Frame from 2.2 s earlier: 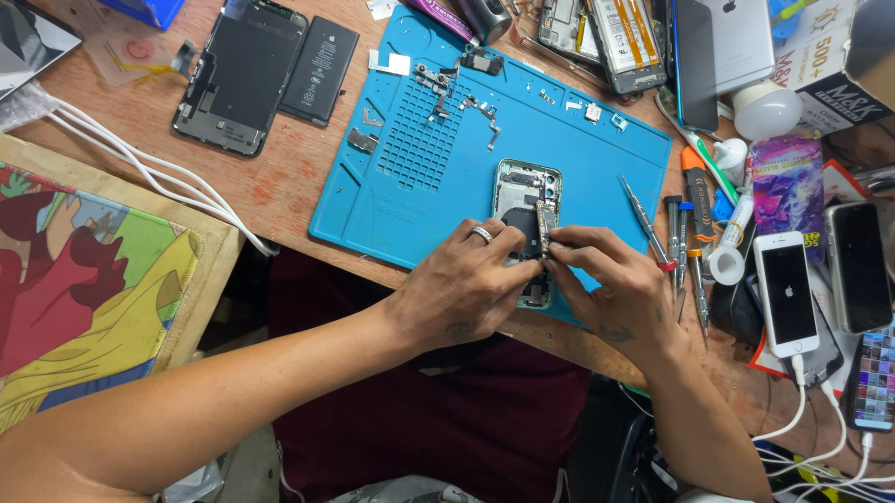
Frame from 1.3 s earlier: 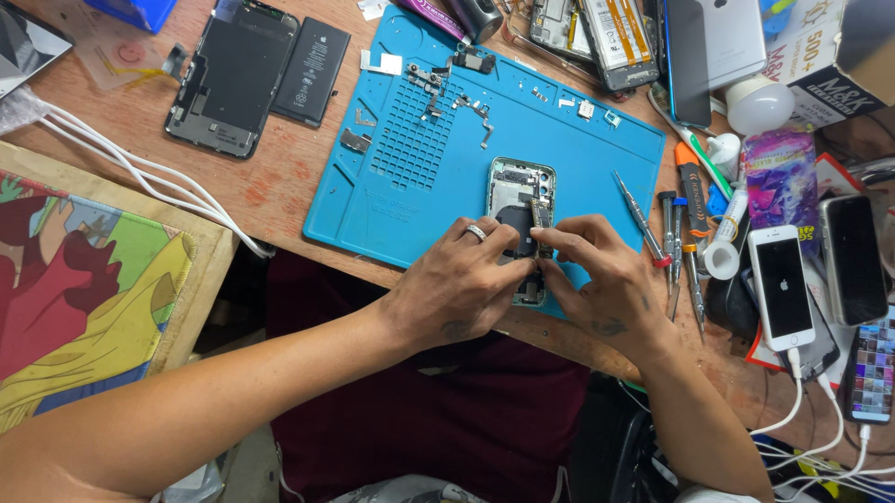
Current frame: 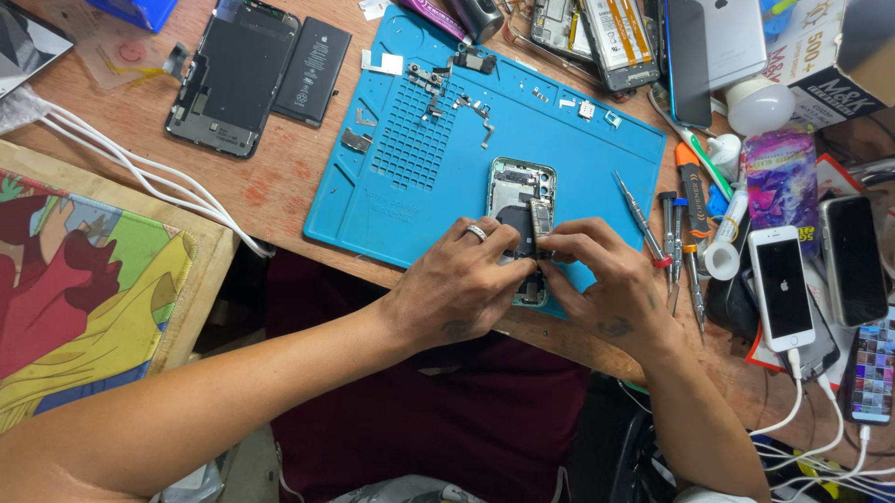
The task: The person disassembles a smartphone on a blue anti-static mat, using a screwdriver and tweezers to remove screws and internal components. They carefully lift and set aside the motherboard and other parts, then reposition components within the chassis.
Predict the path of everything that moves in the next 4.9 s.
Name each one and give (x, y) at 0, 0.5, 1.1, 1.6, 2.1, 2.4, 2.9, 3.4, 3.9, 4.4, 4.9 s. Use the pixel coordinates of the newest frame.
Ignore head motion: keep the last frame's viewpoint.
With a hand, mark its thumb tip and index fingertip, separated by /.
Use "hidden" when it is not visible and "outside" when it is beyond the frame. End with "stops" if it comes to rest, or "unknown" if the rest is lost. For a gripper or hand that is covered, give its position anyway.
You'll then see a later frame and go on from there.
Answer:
right hand: (542, 265)/(544, 242) (541, 262)/(527, 234) (529, 252)/(528, 222) (529, 250)/(522, 220) (541, 243)/(526, 219) (530, 251)/(527, 213) (520, 237)/(525, 198) (524, 229)/(531, 198) (527, 221)/(531, 194) (521, 225)/(531, 195) (527, 252)/(527, 203)

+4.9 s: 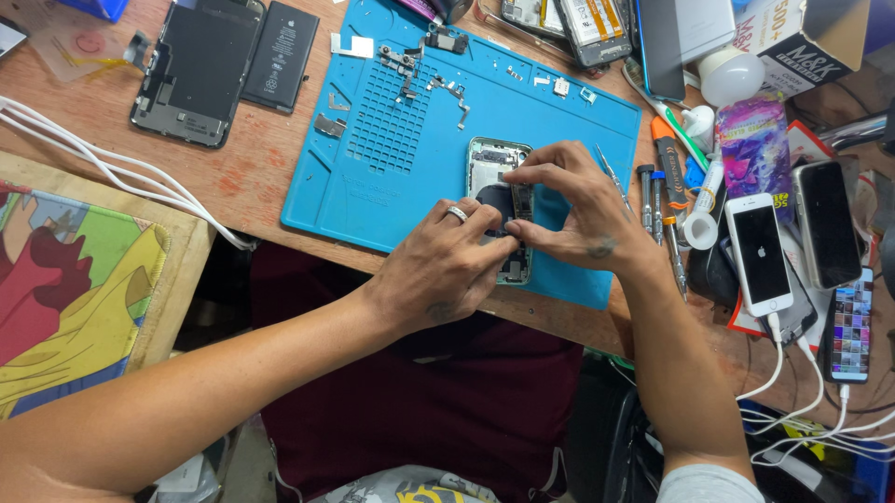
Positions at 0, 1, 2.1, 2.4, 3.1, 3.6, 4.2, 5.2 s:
left hand: (498, 262)/(506, 240) (497, 266)/(511, 241) (507, 273)/(499, 273) (497, 281)/(500, 271) (498, 280)/(502, 270) (498, 282)/(499, 274) (496, 286)/(507, 264) (503, 290)/(511, 261)
right hand: (511, 232)/(508, 182) (528, 245)/(511, 202) (527, 242)/(516, 193) (524, 246)/(513, 201) (515, 240)/(503, 195) (509, 232)/(504, 201) (543, 193)/(518, 184) (498, 197)/(511, 175)

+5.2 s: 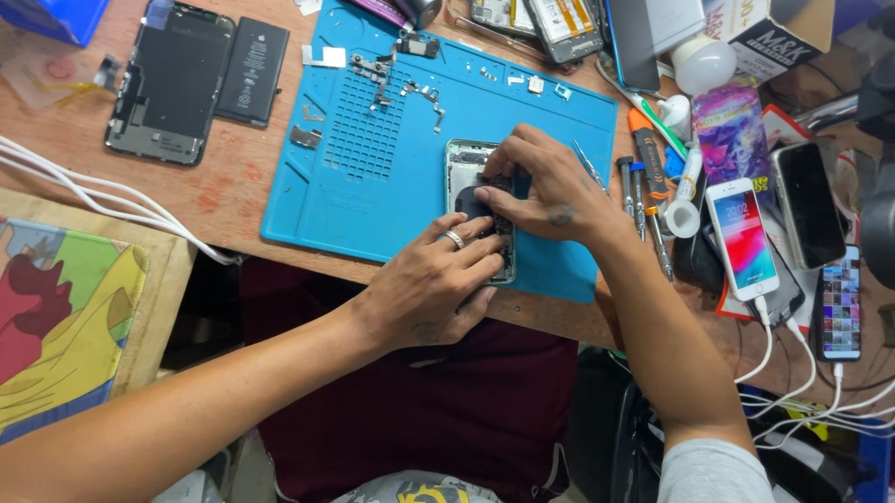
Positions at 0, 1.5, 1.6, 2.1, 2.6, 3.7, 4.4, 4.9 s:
right hand: (479, 198)/(491, 175) (506, 219)/(496, 181) (515, 238)/(495, 186) (509, 242)/(489, 180) (502, 241)/(489, 178) (505, 243)/(488, 180) (499, 230)/(491, 180) (494, 226)/(494, 179)

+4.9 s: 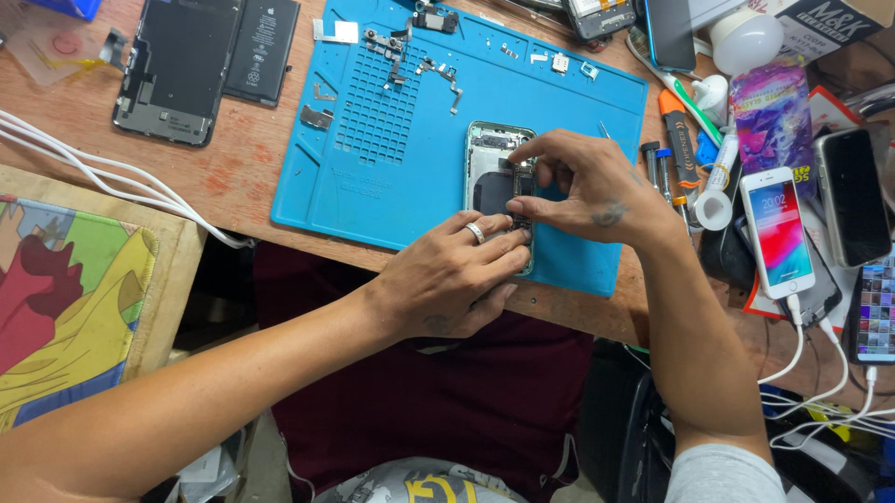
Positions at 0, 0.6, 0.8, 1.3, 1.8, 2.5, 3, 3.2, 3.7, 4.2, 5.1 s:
right hand: (510, 213)/(512, 163) (521, 222)/(522, 177) (521, 216)/(517, 181) (522, 223)/(510, 173) (524, 214)/(514, 179) (520, 211)/(517, 186) (520, 207)/(515, 177) (521, 211)/(516, 185) (517, 215)/(519, 183) (519, 216)/(519, 188) (525, 208)/(537, 188)

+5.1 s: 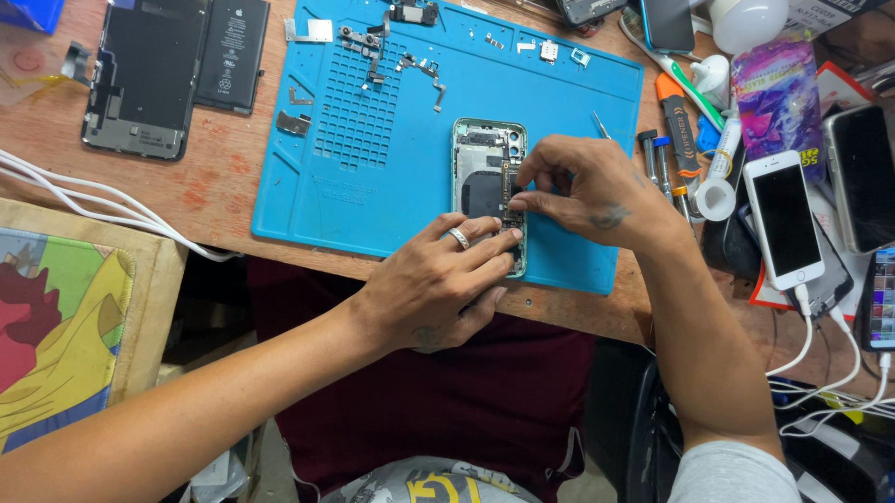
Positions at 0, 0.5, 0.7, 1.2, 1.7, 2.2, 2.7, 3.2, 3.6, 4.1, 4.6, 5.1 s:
metal tweezers: hidden hidden hidden hidden (657, 294) (657, 294) (650, 284) (659, 246) (599, 213) (583, 205) (565, 209) (560, 210)
left hand: (495, 289)/(499, 264) (478, 266)/(500, 238) (478, 267)/(502, 231) (473, 264)/(491, 223) (473, 261)/(490, 223) (471, 258)/(500, 213) (477, 266)/(492, 225) (476, 257)/(487, 221) (468, 254)/(479, 219) stops
right hand: (513, 205)/(524, 183) (510, 204)/(524, 187) (511, 202)/(524, 184) (525, 223)/(531, 205) (527, 218)/(535, 203) (657, 169)/(662, 153) (645, 271)/(665, 279) (660, 231)/(668, 226) (570, 225)/(569, 209) (539, 221)/(549, 204) (530, 225)/(536, 212) (527, 225)/(535, 212)

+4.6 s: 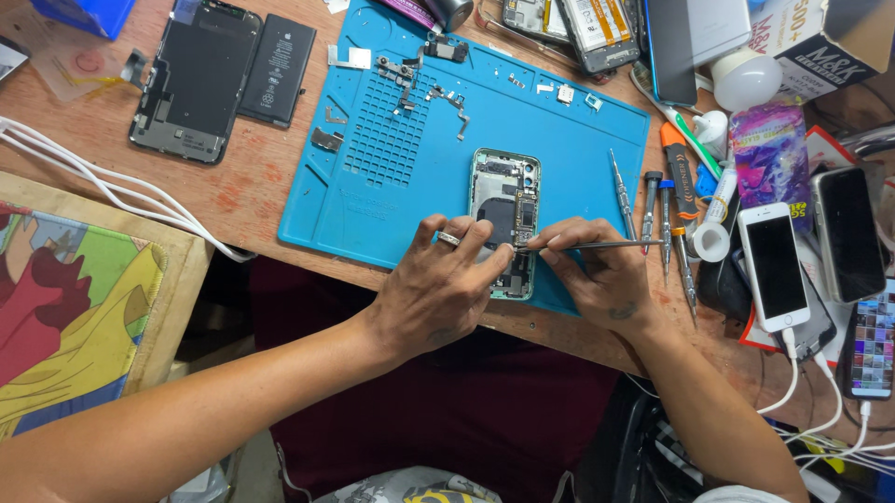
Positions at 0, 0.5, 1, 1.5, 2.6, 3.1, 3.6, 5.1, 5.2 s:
metal tweezers: (594, 246) (590, 246) (588, 246) (593, 243) (611, 240) stops

